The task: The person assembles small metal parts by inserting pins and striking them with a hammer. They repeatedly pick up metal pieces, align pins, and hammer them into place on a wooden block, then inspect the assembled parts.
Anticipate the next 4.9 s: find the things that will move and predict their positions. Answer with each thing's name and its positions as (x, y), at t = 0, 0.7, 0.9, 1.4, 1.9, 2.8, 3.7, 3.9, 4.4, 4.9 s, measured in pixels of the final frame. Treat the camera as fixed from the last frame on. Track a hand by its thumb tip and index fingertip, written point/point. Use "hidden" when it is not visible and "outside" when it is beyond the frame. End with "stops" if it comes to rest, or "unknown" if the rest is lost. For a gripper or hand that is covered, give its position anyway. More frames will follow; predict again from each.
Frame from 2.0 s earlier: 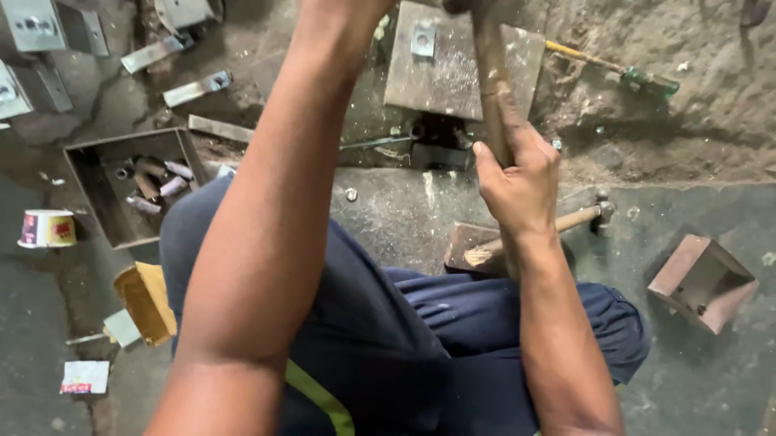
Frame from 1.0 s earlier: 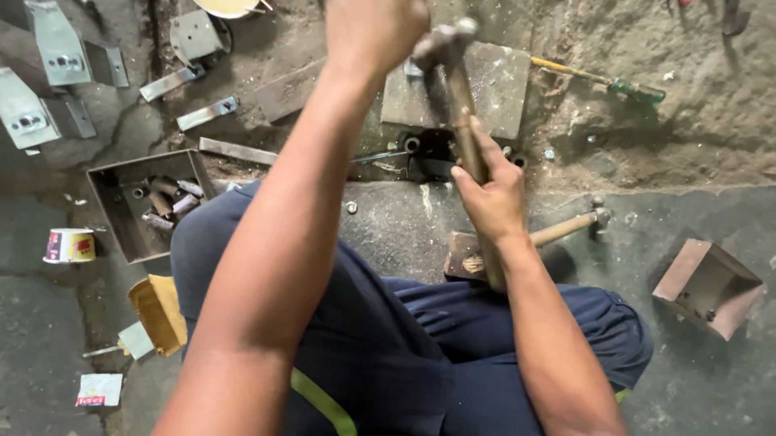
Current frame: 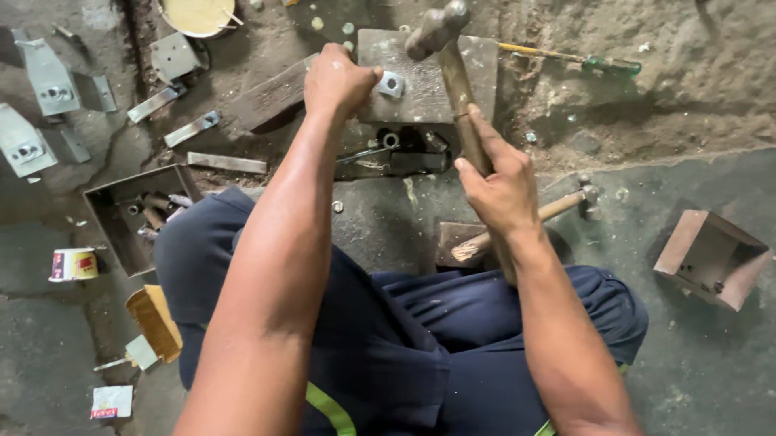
large ball-peen hammer with wooden handle: (469, 131) (448, 138) (490, 127) (471, 128) (455, 135) (458, 142) (494, 160) stops
small square metal plate with hole: (390, 85) (392, 89) (397, 83) (391, 81) (388, 72) (392, 84) (388, 76) (415, 86) (502, 126) (499, 126)
left hand: (376, 69)/(359, 75) (360, 63)/(363, 47) (377, 84)/(391, 62) (358, 42)/(357, 30) (379, 76)/(383, 54) (373, 79)/(375, 46) (372, 85)/(372, 58) (417, 79)/(402, 73) (498, 105)/(487, 122) (498, 107)/(477, 131)
right hand: (461, 160)/(474, 103) (451, 173)/(454, 127) (479, 160)/(495, 106) (467, 163)/(473, 124) (456, 166)/(457, 120) (459, 172)/(461, 125) (508, 126)/(529, 97) (520, 121)/(524, 102) (522, 138)/(512, 132) (511, 138)/(499, 128)

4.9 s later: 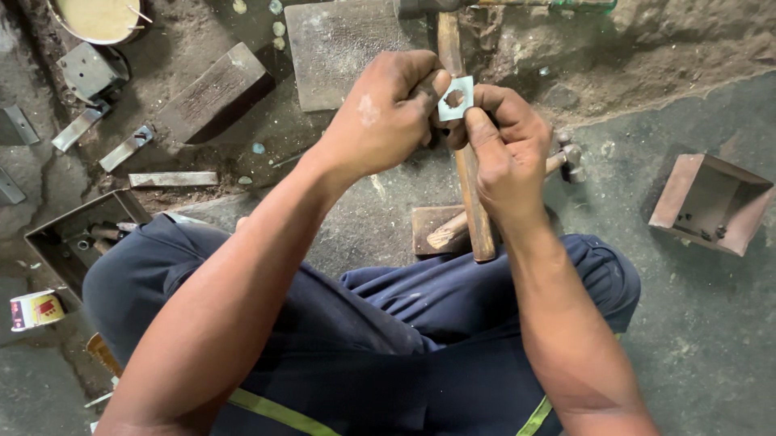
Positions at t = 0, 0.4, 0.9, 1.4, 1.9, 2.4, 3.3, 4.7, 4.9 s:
small square metal plate with hole: (456, 98) (460, 91) (486, 84) (476, 98) (522, 77) (504, 99) (444, 152) (433, 184) (437, 181)
tapered metal latch plate: hidden hidden hidden hidden (140, 236) (140, 236) (87, 212) (441, 144) (440, 141)
small yellow-brown cardboard box: (102, 352) (102, 352) (102, 352) (102, 352) (157, 303) (147, 348) hidden (82, 413) (82, 413)
left hand: (451, 76)/(433, 106) (402, 91)/(379, 98) (296, 217)/(270, 201) (102, 327)/(85, 315) (134, 306)/(81, 278) (150, 302)/(122, 260) (70, 183)/(110, 153) (423, 102)/(459, 135) (423, 105)/(460, 132)
right hand: (472, 110)/(457, 100) (474, 100)/(462, 97) (504, 93)/(489, 94) (483, 107)/(480, 106) (525, 90)/(524, 88) (513, 107)/(512, 102) (467, 160)/(457, 153) (442, 200)/(455, 159) (415, 194)/(456, 145)

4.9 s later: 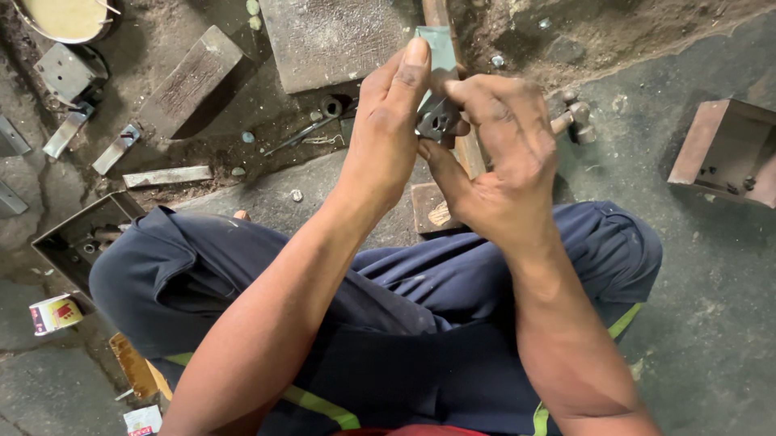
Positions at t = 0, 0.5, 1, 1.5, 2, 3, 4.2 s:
small square metal plate with hole: (436, 120) (432, 124) (443, 118) (455, 115) (445, 105) stops
left hand: (416, 45)/(457, 71) (421, 50)/(458, 62) (428, 103)/(459, 50) (435, 102)/(470, 52) (423, 99)/(460, 35) (436, 124)/(457, 34) (425, 125)/(457, 37)
right hand: (418, 139)/(452, 77) (413, 147)/(447, 81) (423, 146)/(534, 30) (436, 139)/(526, 39) (427, 133)/(494, 55) (469, 98)/(472, 59) (469, 103)/(461, 65)

